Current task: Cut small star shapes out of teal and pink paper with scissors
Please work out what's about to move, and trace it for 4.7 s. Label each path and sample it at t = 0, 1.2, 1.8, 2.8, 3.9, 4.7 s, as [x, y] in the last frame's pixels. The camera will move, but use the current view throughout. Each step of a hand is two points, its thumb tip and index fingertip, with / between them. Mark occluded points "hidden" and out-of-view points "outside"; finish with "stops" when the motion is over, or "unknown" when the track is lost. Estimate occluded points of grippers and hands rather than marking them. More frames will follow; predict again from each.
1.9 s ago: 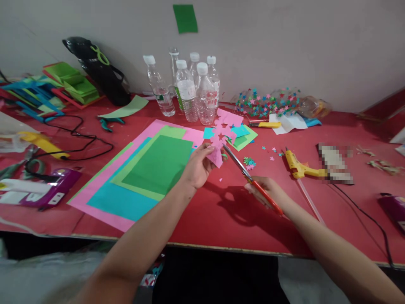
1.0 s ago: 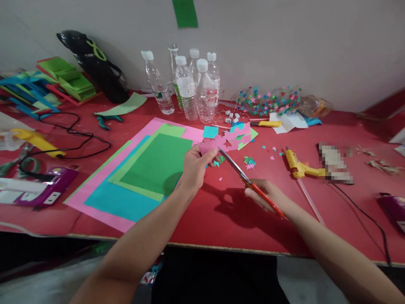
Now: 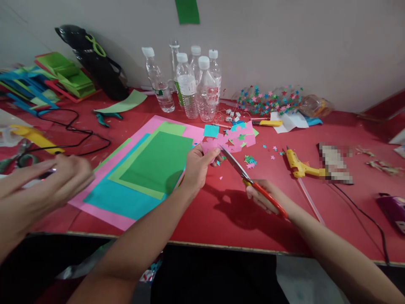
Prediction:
pink paper with star cutouts: [229, 140] [226, 142] [225, 136] [227, 140] [223, 134] [222, 136]

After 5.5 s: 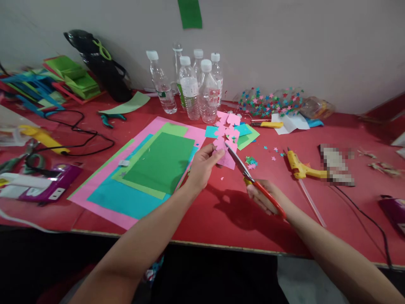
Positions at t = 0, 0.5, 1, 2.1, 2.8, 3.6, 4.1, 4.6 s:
pink paper with star cutouts: [227, 137] [234, 137] [228, 144] [224, 144] [222, 143] stops

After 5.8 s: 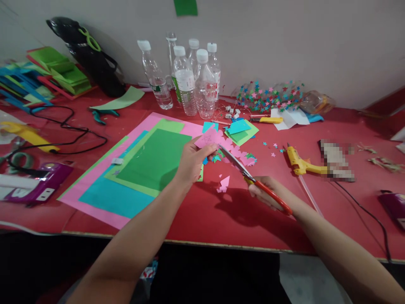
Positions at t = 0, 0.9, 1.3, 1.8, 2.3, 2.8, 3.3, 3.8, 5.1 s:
pink paper with star cutouts: [219, 141] [226, 136] [227, 137] [228, 139] [225, 141] [222, 141] [214, 137] [213, 134] [218, 137]
left hand: [216, 146]/[214, 147] [222, 149]/[216, 155] [222, 149]/[217, 155] [224, 150]/[220, 155] [218, 145]/[218, 149] [221, 145]/[220, 147] [217, 142]/[218, 144] [217, 142]/[216, 145] [221, 146]/[218, 151]

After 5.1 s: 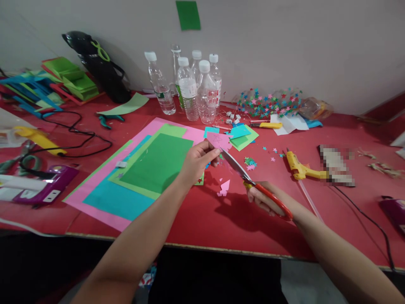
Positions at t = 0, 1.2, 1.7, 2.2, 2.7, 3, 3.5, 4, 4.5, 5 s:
right hand: [246, 188]/[253, 202] [241, 191]/[254, 200] [243, 191]/[253, 201] [241, 192]/[254, 200] [242, 190]/[253, 200] [243, 189]/[252, 201] [245, 193]/[256, 199] [244, 196]/[258, 199] [244, 192]/[255, 199] [243, 190]/[252, 203]

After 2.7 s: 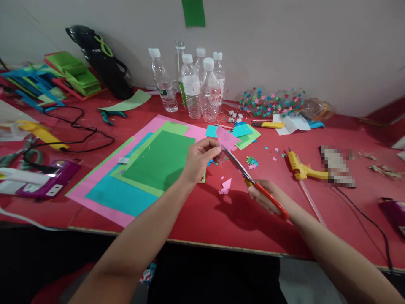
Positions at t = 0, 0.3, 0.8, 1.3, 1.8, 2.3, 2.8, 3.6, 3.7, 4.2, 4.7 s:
pink paper with star cutouts: [227, 139] [222, 140] [222, 144] [222, 146] [221, 146] [222, 140] [223, 141] [224, 141] [224, 141] [224, 141] [227, 139]

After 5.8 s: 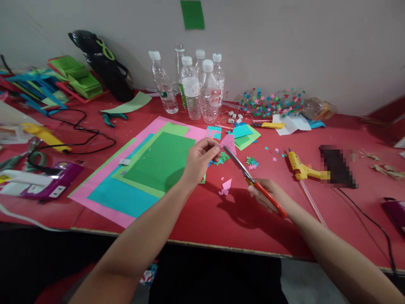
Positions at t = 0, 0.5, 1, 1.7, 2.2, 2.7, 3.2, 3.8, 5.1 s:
pink paper with star cutouts: [228, 143] [228, 143] [229, 143] [228, 142] [229, 143] [230, 143] [230, 144] [233, 142] [232, 150]

